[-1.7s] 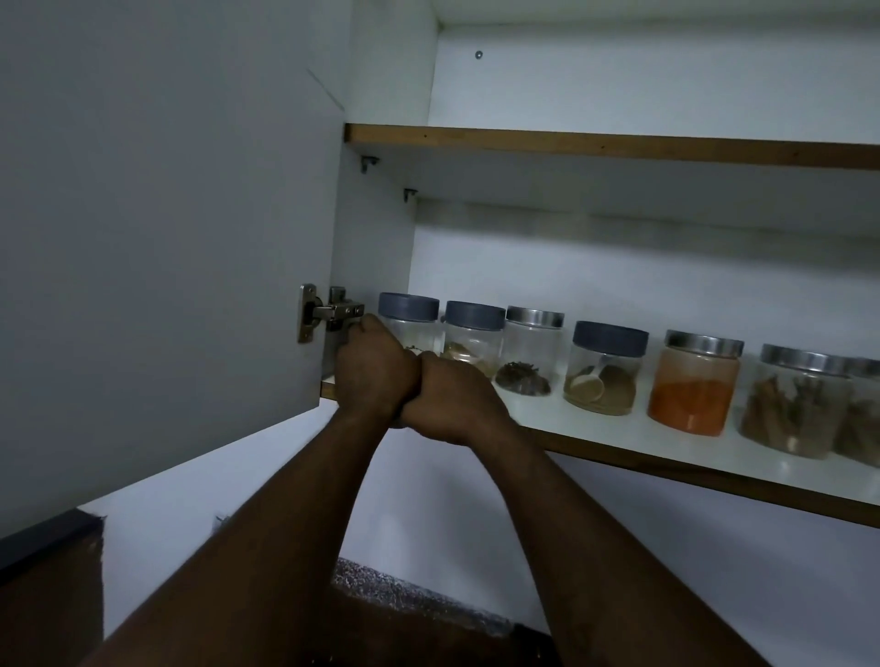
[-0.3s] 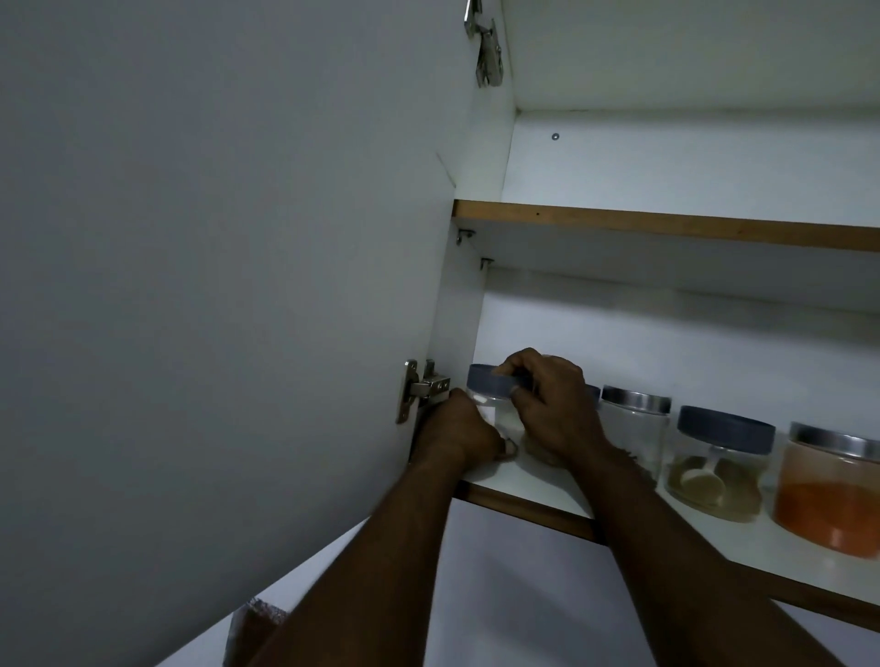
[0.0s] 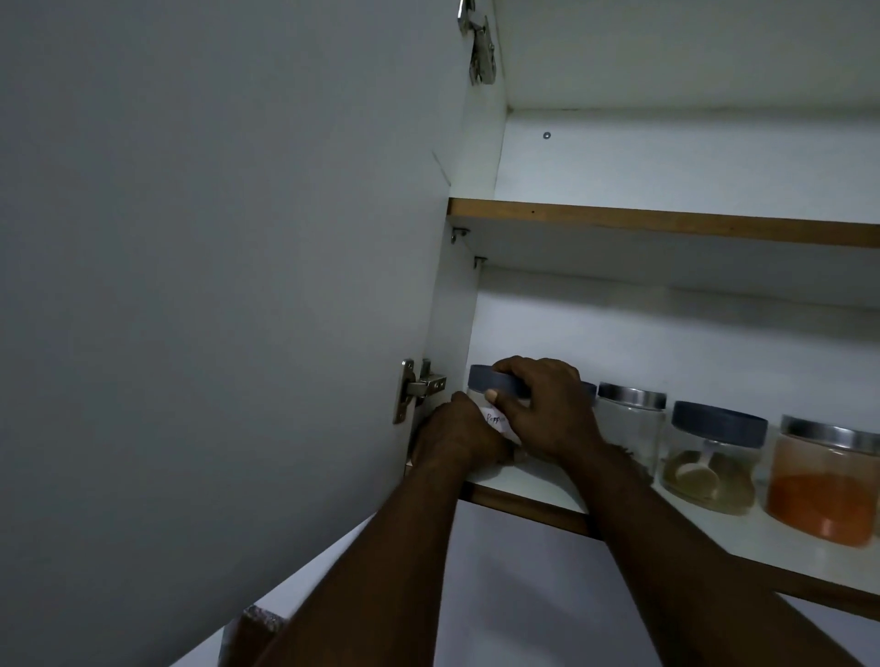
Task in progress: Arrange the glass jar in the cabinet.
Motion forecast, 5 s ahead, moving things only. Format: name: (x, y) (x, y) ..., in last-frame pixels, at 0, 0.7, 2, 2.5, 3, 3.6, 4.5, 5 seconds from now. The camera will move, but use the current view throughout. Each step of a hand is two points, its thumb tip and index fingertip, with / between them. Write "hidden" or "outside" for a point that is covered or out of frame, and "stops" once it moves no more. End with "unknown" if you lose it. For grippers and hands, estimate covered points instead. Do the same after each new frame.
grey-lidded coriander powder jar: (587, 395) (587, 395) (556, 425) (562, 426) (553, 425) (549, 425) (561, 418) (561, 418)
steel-lidded cloves jar: (627, 429) (627, 429) (627, 429) (627, 429) (627, 429) (627, 429) (631, 440) (656, 443)
left hand: (518, 447)/(470, 411) (503, 446)/(478, 434) (493, 436)/(462, 421) (497, 439)/(458, 412) (502, 438)/(459, 413) (497, 438)/(459, 413) (515, 430)/(481, 432) (644, 492)/(590, 489)
right hand: (490, 392)/(494, 373) (487, 393)/(485, 368) (538, 415)/(552, 388) (551, 405)/(561, 389) (550, 407)/(557, 386) (549, 407)/(558, 385) (623, 421)/(633, 392) (633, 420)/(649, 395)

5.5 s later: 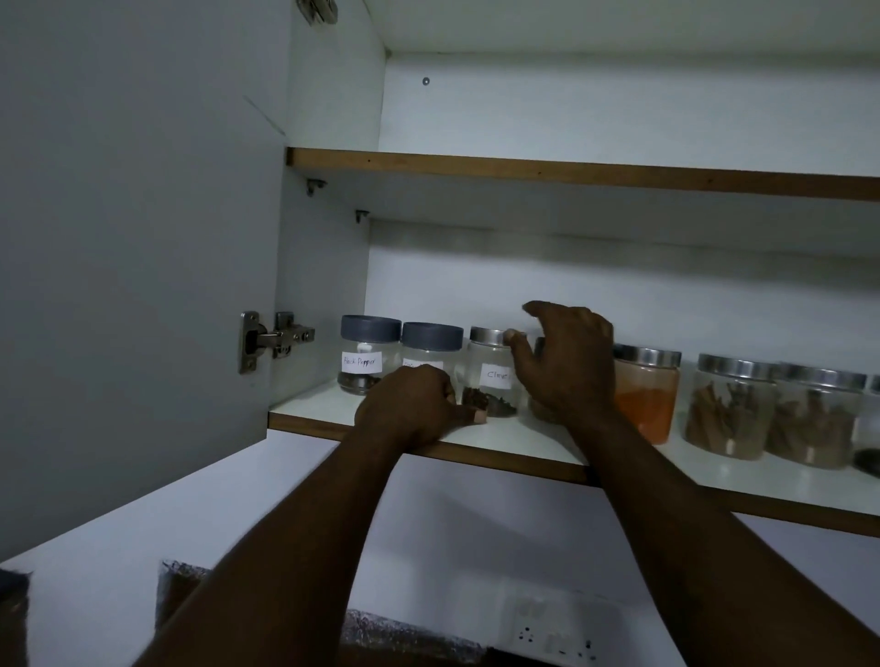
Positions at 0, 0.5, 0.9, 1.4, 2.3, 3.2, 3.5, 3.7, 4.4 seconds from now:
grey-lidded garam masala jar: (542, 378) (562, 379) (563, 381) (566, 382) (562, 384) (557, 380) (555, 379) (563, 376) (563, 376)
red chilli powder jar: (643, 393) (643, 393) (643, 393) (643, 393) (643, 393) (643, 393) (643, 393) (643, 393) (617, 394)
left hand: (484, 413)/(445, 414) (487, 409)/(473, 407) (553, 424)/(541, 421) (544, 416)/(529, 419) (548, 419)/(525, 419) (548, 419)/(524, 415) (545, 419)/(521, 416) (533, 411)/(518, 413) (610, 438)/(600, 436)
right hand: (513, 335)/(528, 309) (543, 374)/(579, 355) (562, 377)/(576, 348) (562, 362)/(581, 354) (563, 372)/(567, 352) (555, 374)/(559, 346) (552, 377)/(556, 346) (571, 351)/(577, 319) (612, 384)/(654, 360)

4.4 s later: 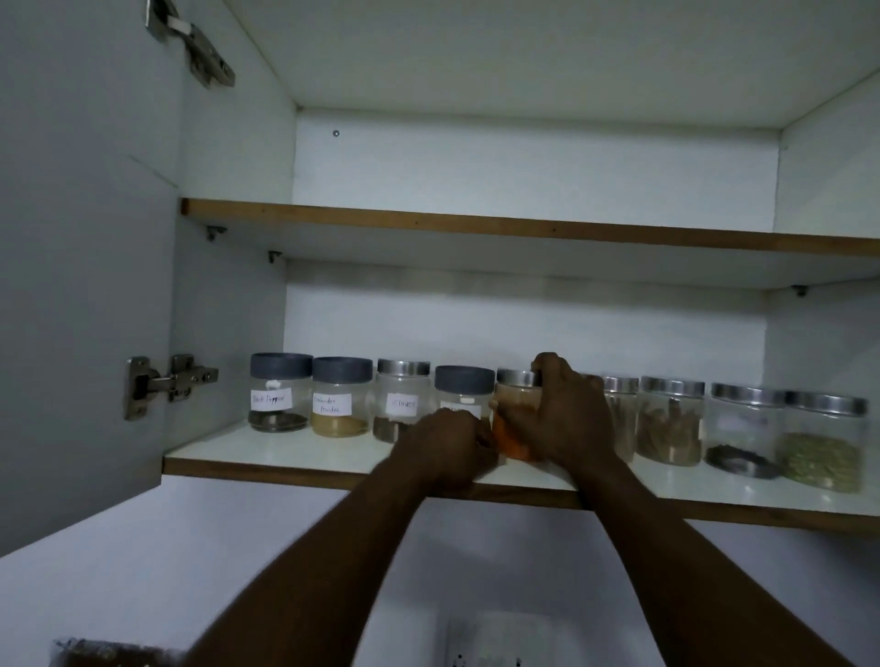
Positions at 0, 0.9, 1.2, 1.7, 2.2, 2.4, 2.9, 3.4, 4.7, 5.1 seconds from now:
steel-lidded cinnamon jar: (619, 415) (619, 415) (619, 415) (619, 415) (619, 415) (608, 414) (607, 413) (596, 418) stops
left hand: (498, 453)/(493, 453) (500, 449)/(483, 447) (497, 444)/(483, 444) (498, 445)/(485, 443) (500, 450)/(501, 447) (551, 454)/(559, 458) (583, 455)/(578, 457) (580, 458)/(574, 455) (575, 451)/(562, 454) (573, 450)/(561, 452)
right hand: (497, 404)/(533, 380) (503, 411)/(548, 369) (508, 416)/(551, 360) (508, 427)/(550, 379) (577, 441)/(612, 436) (600, 425)/(650, 413) (576, 410)/(618, 372) (598, 419)/(623, 385) (599, 425)/(624, 388) (596, 431)/(619, 387)

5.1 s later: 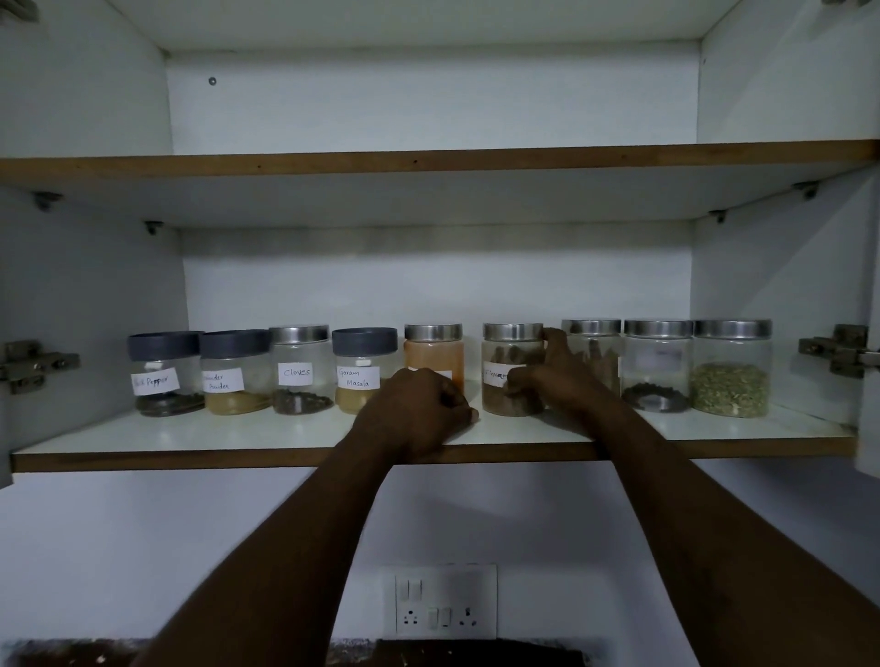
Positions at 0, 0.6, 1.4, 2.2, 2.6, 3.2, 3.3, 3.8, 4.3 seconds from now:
steel-lidded cinnamon jar: (593, 353) (593, 353) (586, 361) (579, 369) (576, 367) (575, 367) (570, 367) stops
left hand: (474, 405)/(466, 408) (473, 406)/(465, 408) (477, 408)/(476, 409) (564, 409)/(540, 419) (566, 403)/(543, 391) (558, 404)/(539, 394) (560, 406)/(537, 391) (557, 405)/(534, 396) (556, 405)/(543, 400)
right hand: (504, 383)/(533, 335) (493, 394)/(526, 335) (558, 344)/(603, 320) (560, 381)/(598, 312) (558, 379)/(583, 343) (554, 385)/(586, 345) (567, 387)/(592, 339) (574, 385)/(604, 336) (587, 365)/(610, 339)

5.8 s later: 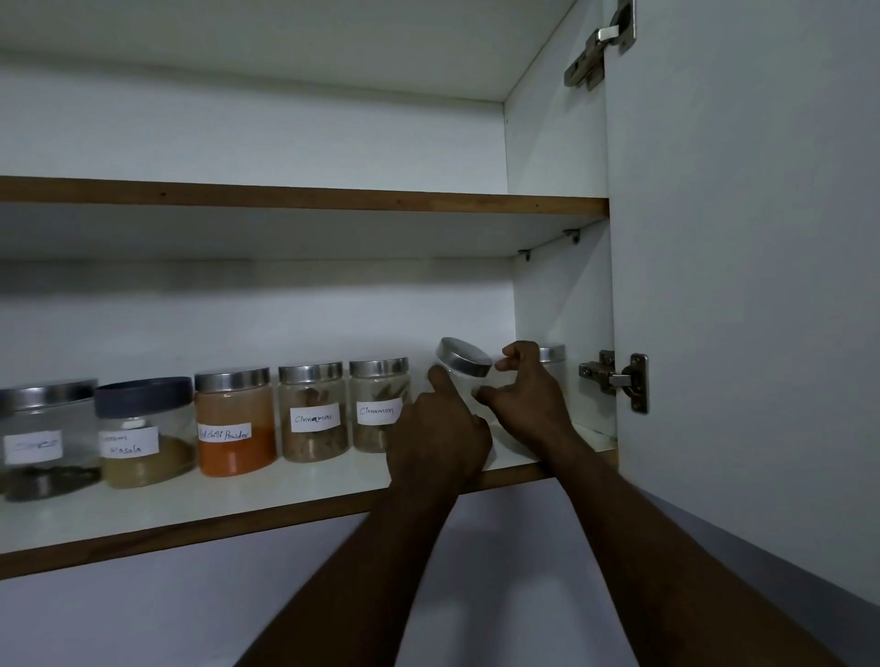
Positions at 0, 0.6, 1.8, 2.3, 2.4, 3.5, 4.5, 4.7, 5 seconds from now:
steel-lidded black pepper jar: (459, 375) (427, 373) (459, 390) (452, 386) (458, 386) (467, 394) (436, 395) (436, 396) (447, 395)
left hand: (471, 408)/(433, 364) (454, 418)/(443, 400) (463, 419)/(438, 412) (446, 414)/(428, 414) (442, 415)/(425, 415) (450, 444)/(433, 438) (424, 441)/(408, 440) (415, 437)/(405, 433) (398, 439)/(395, 432)
right hand: (473, 389)/(500, 352) (421, 378)/(445, 335) (446, 384)/(482, 352) (428, 402)/(479, 359) (439, 402)/(477, 364) (459, 397)/(480, 370) (427, 422)/(465, 360) (424, 430)/(457, 370) (440, 425)/(463, 377)

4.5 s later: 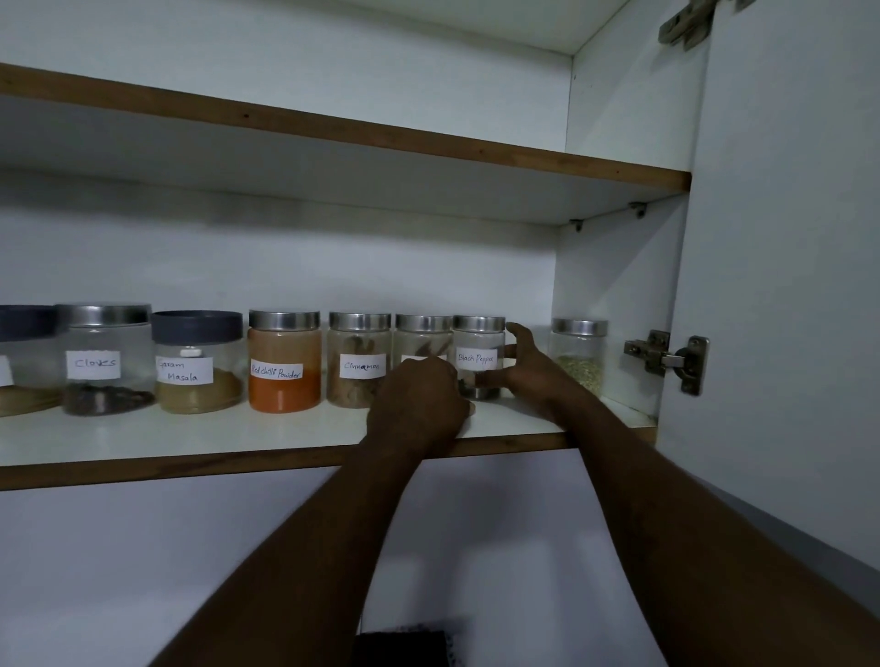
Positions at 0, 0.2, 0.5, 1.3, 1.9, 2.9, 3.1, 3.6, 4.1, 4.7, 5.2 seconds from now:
steel-lidded jar of green fennel: (577, 356) (577, 356) (577, 356) (566, 361) (567, 360) (559, 359) (557, 360) (543, 351) stops
left hand: (469, 399)/(453, 397) (461, 395)/(450, 389) (445, 395)/(440, 388) (535, 400)/(538, 402) (556, 398)/(540, 393) (559, 397)/(539, 402) (557, 398)/(540, 401) (509, 380)/(487, 372) (506, 379)/(483, 371) (509, 379)/(487, 371) (505, 381)/(479, 376)
right hand: (468, 381)/(506, 326) (468, 389)/(499, 334) (483, 386)/(505, 342) (549, 354)/(573, 308) (564, 334)/(562, 308) (545, 342)/(552, 312) (537, 345)/(567, 298) (532, 369)/(563, 314) (530, 366)/(571, 307) (536, 364)/(576, 312) (536, 378)/(565, 353)

